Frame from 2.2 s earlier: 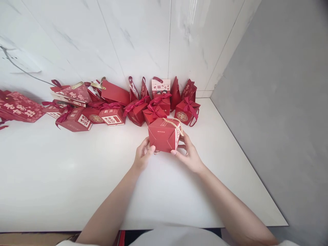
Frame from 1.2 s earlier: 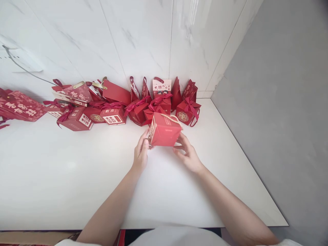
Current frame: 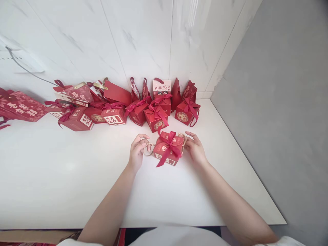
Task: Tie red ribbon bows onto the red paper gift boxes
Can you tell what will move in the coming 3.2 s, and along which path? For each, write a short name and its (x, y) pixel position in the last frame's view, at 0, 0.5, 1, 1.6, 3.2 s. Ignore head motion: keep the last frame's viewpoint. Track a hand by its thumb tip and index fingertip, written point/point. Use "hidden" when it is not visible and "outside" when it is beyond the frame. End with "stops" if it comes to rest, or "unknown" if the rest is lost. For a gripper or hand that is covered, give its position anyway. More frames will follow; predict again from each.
red gift box with bow and cream handles: (169, 148) (167, 149) (163, 141) (151, 162) outside
left hand: (146, 143)/(149, 141) (152, 147)/(156, 148) (137, 142)/(142, 138) (150, 144)/(146, 134) outside
right hand: (184, 140)/(187, 134) (199, 132)/(197, 128) (212, 128)/(203, 125) (171, 159)/(170, 138) (175, 159)/(174, 150)

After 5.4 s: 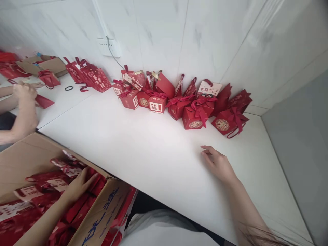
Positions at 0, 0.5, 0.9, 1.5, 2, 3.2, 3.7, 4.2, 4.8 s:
red gift box with bow, gold emblem and red handles: (229, 122) (229, 122) (228, 120) (212, 145) (210, 145) (201, 141) (195, 137) stops
right hand: (204, 154)/(202, 149) (220, 137)/(221, 130) (226, 119)/(246, 110) (242, 141)/(243, 129) (236, 142)/(226, 140) (208, 154)/(197, 153) (201, 148)/(191, 144) (202, 149)/(197, 155) (203, 159)/(198, 164)

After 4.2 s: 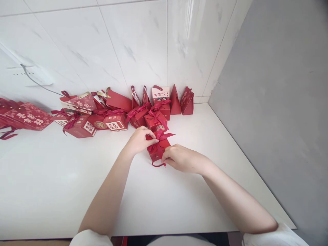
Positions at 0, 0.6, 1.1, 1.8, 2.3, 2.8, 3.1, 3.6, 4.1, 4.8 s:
red gift box with bow, gold emblem and red handles: (159, 148) (161, 150) (161, 151) (165, 151) (166, 154) (166, 157) (165, 157) (165, 158) (166, 158) (164, 161)
left hand: (159, 140)/(156, 140) (164, 144)/(160, 144) (164, 145)/(161, 145) (165, 147)/(162, 148) (168, 150)/(165, 151) (161, 144)/(159, 145) (161, 155)/(155, 152) (159, 159)/(155, 155) (163, 153)/(151, 155) (160, 157)/(150, 156)
right hand: (168, 159)/(166, 168) (172, 169)/(169, 177) (168, 169)/(162, 174) (179, 142)/(182, 145) (184, 149)/(190, 151) (170, 144)/(165, 144) (170, 152)/(173, 151) (170, 151)/(175, 155) (170, 147)/(178, 153) (172, 150)/(178, 155)

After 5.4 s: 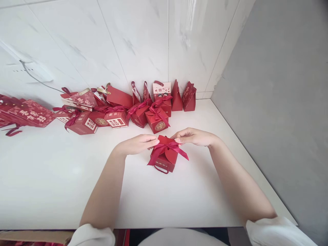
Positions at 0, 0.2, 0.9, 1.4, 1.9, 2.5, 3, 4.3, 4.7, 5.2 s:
left hand: (161, 143)/(152, 148) (164, 137)/(152, 143) (162, 137)/(160, 142) (162, 139)/(158, 142) (158, 147)/(160, 146) (161, 147)/(159, 148) (166, 148)/(162, 147) (164, 141)/(160, 144) (160, 148)/(158, 146) (155, 152)/(149, 153)
right hand: (175, 141)/(173, 148) (172, 143)/(172, 149) (172, 138)/(172, 143) (172, 138)/(171, 144) (162, 156)/(156, 158) (157, 159)/(156, 167) (178, 139)/(183, 143) (177, 146)/(176, 141) (163, 149)/(163, 150) (162, 150)/(166, 151)

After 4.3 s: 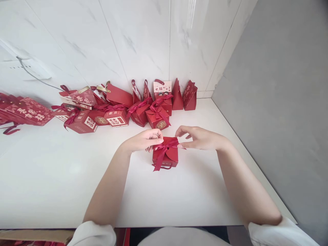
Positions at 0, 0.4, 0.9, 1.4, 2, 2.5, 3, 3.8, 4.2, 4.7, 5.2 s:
red gift box with bow, gold emblem and red handles: (166, 152) (166, 154) (163, 156) (162, 152) (167, 147) (166, 147) (168, 146) (161, 150) (162, 151) (165, 152) (166, 152)
left hand: (165, 141)/(161, 143) (161, 147)/(159, 145) (156, 151)/(150, 152) (157, 146)/(160, 142) (159, 138)/(161, 133) (160, 139)/(164, 134) (164, 138)/(162, 138) (164, 143)/(161, 143) (164, 145)/(162, 145) (169, 147)/(165, 147) (167, 144)/(165, 144)
right hand: (179, 145)/(177, 140) (164, 148)/(164, 149) (163, 149)/(167, 151) (163, 145)/(164, 146) (165, 139)/(166, 141) (165, 140)/(166, 142) (175, 134)/(174, 136) (173, 145)/(168, 140) (172, 149)/(171, 150) (170, 139)/(174, 142) (170, 138)/(172, 145)

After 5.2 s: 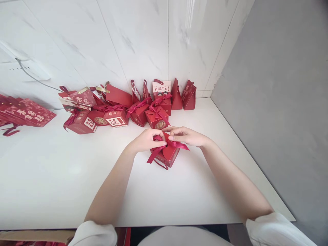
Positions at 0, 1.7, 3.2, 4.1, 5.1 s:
left hand: (167, 144)/(165, 143) (158, 137)/(157, 139) (170, 146)/(171, 145) (169, 145)/(171, 144) (165, 135)/(162, 142)

